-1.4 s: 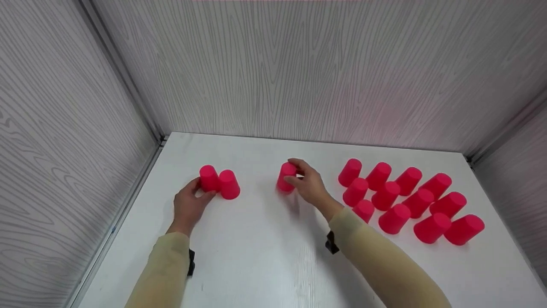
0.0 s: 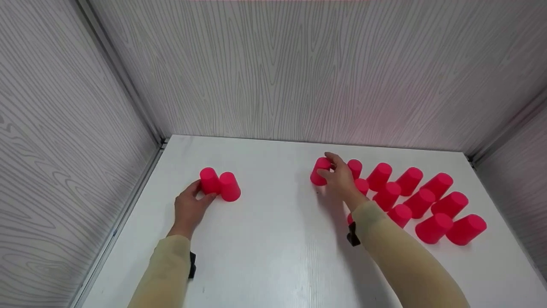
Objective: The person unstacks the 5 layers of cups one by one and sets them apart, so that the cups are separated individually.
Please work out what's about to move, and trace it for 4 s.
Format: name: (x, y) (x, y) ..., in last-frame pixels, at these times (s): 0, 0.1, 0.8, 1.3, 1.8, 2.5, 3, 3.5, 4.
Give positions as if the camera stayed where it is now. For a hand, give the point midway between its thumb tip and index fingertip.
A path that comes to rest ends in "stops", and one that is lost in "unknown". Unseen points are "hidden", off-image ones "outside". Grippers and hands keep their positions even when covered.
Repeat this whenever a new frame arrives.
red plastic cup: (230, 187) (230, 187) (230, 187) (229, 186) (261, 188) (316, 204) (322, 208) stops
red plastic cup: (210, 181) (210, 181) (210, 181) (210, 181) (210, 181) (210, 181) (210, 181) (215, 181) (265, 176)
right hand: (318, 157) (316, 154) (241, 162) (222, 175) (256, 177) (314, 193) (319, 199) stops

